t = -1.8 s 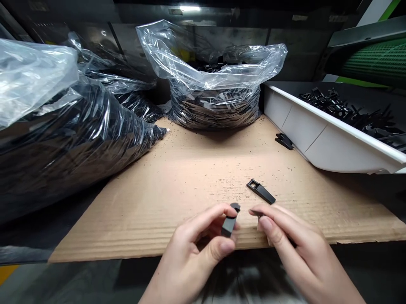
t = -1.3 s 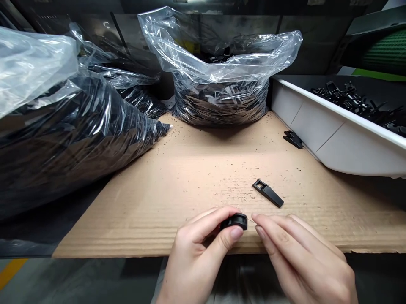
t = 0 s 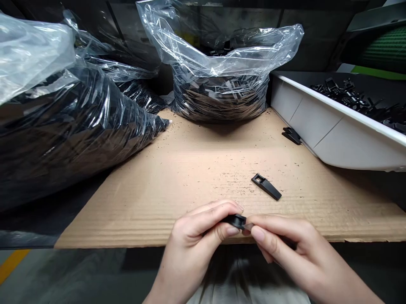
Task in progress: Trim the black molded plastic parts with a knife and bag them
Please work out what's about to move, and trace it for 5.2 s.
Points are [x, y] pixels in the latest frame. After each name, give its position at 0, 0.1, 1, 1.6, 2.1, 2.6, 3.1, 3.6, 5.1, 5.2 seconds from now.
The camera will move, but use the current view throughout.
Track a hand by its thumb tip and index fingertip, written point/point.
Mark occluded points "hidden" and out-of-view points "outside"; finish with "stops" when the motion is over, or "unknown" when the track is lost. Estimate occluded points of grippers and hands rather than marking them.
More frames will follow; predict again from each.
trimming knife: [248, 227] [251, 230] [253, 222] [247, 262] [282, 227] [304, 205] [275, 230] [246, 204] [263, 214] [271, 219]
black plastic latch body: [236, 221] [238, 224] [242, 228] [240, 223] hidden hidden hidden hidden hidden hidden
black plastic lever with square hole: [266, 187] [266, 187] [266, 187] [266, 187] [266, 187] [266, 187] [239, 193] [232, 208] [232, 213] [238, 213]
left hand: [235, 224]/[245, 215] [236, 225]/[247, 218] [229, 230]/[250, 223] [231, 227]/[251, 216] unknown
right hand: [253, 232]/[248, 250] [252, 239]/[249, 266] [255, 227]/[266, 259] [250, 253]/[257, 290] unknown

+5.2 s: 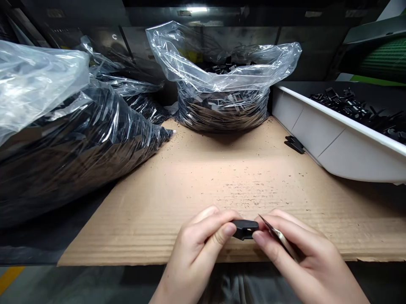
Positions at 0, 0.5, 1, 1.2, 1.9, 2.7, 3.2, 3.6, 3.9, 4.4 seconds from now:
trimming knife: [279, 238] [269, 240] [260, 243] [262, 242] [293, 253] [256, 224] [269, 225] [263, 226] [271, 230] [254, 235]
black plastic lever with square hole: [244, 229] [247, 233] [247, 233] [248, 232] [246, 229] [247, 219] [248, 224] [248, 222] [244, 228] [242, 236]
left hand: [231, 224]/[242, 232] [236, 218]/[241, 247] [238, 220]/[235, 249] [239, 218]/[237, 247] [247, 224]/[242, 203] [242, 220]/[257, 218] [245, 221]/[259, 225] [246, 226]/[262, 231] [240, 219]/[251, 243] [237, 222]/[245, 254]

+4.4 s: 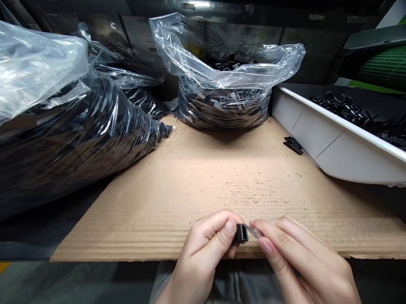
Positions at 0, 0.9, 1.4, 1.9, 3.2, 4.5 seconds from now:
trimming knife: [254, 232] [274, 237] [301, 146] [285, 167] [253, 215] [264, 210]
black plastic lever with square hole: [241, 233] [244, 66] hidden hidden hidden hidden
black plastic lever with square hole: [292, 148] [292, 148] [291, 141] [263, 170] [242, 218] [246, 224]
left hand: [238, 218]/[245, 250] [250, 60]/[237, 78] [259, 113]/[252, 104] [245, 228]/[245, 202] [236, 228]/[244, 225] [235, 221]/[242, 237]
right hand: [262, 242]/[250, 232] [253, 254]/[245, 232] [293, 156]/[291, 151] [265, 172]/[266, 176] [262, 222]/[261, 234] [257, 217]/[254, 223]

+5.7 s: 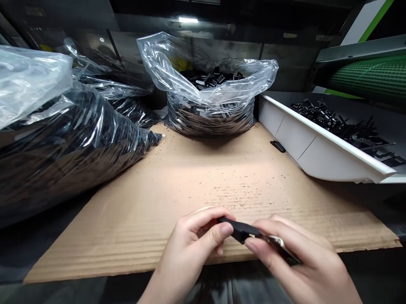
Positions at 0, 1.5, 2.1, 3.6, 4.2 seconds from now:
trimming knife: [279, 245] [290, 245] [253, 226] [250, 230] [251, 222]
black plastic lever with square hole: [240, 230] [248, 236] [234, 220] stops
left hand: [234, 224]/[237, 224] [240, 227]/[241, 212] [233, 220]/[246, 223] [231, 222]/[244, 234] [230, 224]/[241, 231]
right hand: [256, 237]/[250, 233] [264, 243]/[260, 246] [260, 241]/[247, 220] [259, 243]/[244, 229] [259, 232]/[247, 226]

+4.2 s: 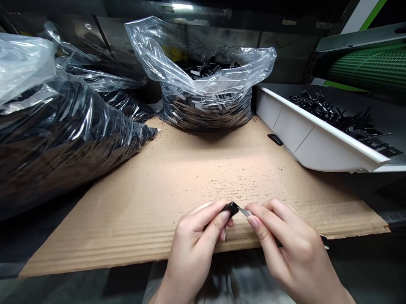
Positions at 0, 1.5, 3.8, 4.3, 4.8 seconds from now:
trimming knife: [246, 213] [241, 240] [279, 185] [201, 250] [299, 198]
black plastic lever with square hole: [231, 209] [226, 232] hidden hidden hidden
black plastic sprue runner: hidden hidden [223, 201] [213, 192] [251, 199]
black plastic lever with square hole: hidden hidden [253, 210] [224, 190] [230, 185]
black plastic latch body: hidden hidden [197, 189] [198, 207] [197, 198]
black plastic latch body: hidden hidden [194, 225] [202, 217] [207, 212]
left hand: [226, 215]/[237, 221] [221, 215]/[228, 247] unknown
right hand: [254, 222]/[243, 216] [254, 249]/[239, 244] [254, 188]/[234, 185] [206, 223]/[201, 227] [262, 167]/[259, 178]

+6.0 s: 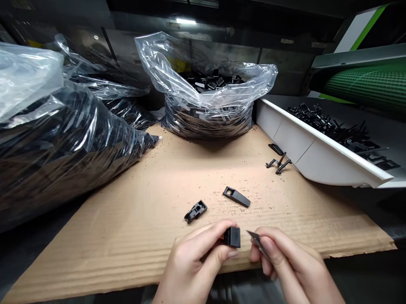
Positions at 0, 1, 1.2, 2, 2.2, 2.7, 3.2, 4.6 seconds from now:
trimming knife: [259, 243] [269, 230] [264, 229] [257, 233] [263, 226] [253, 251] [252, 251] [251, 241]
black plastic latch body: [232, 237] [241, 243] [239, 245] [228, 228] [230, 236] [239, 247] [241, 250] [236, 236]
left hand: [231, 245]/[241, 229] [238, 248]/[250, 235] [233, 251]/[251, 235] [231, 248]/[239, 234] [235, 256]/[244, 223] [252, 255]/[241, 249] [252, 258]/[242, 237] [225, 246]/[233, 227]
right hand: [264, 243]/[255, 247] [251, 231]/[253, 241] [254, 232]/[252, 243] [254, 247]/[243, 236] [261, 242]/[248, 228] [264, 260]/[251, 263] [262, 260]/[247, 257] [260, 257]/[248, 245]

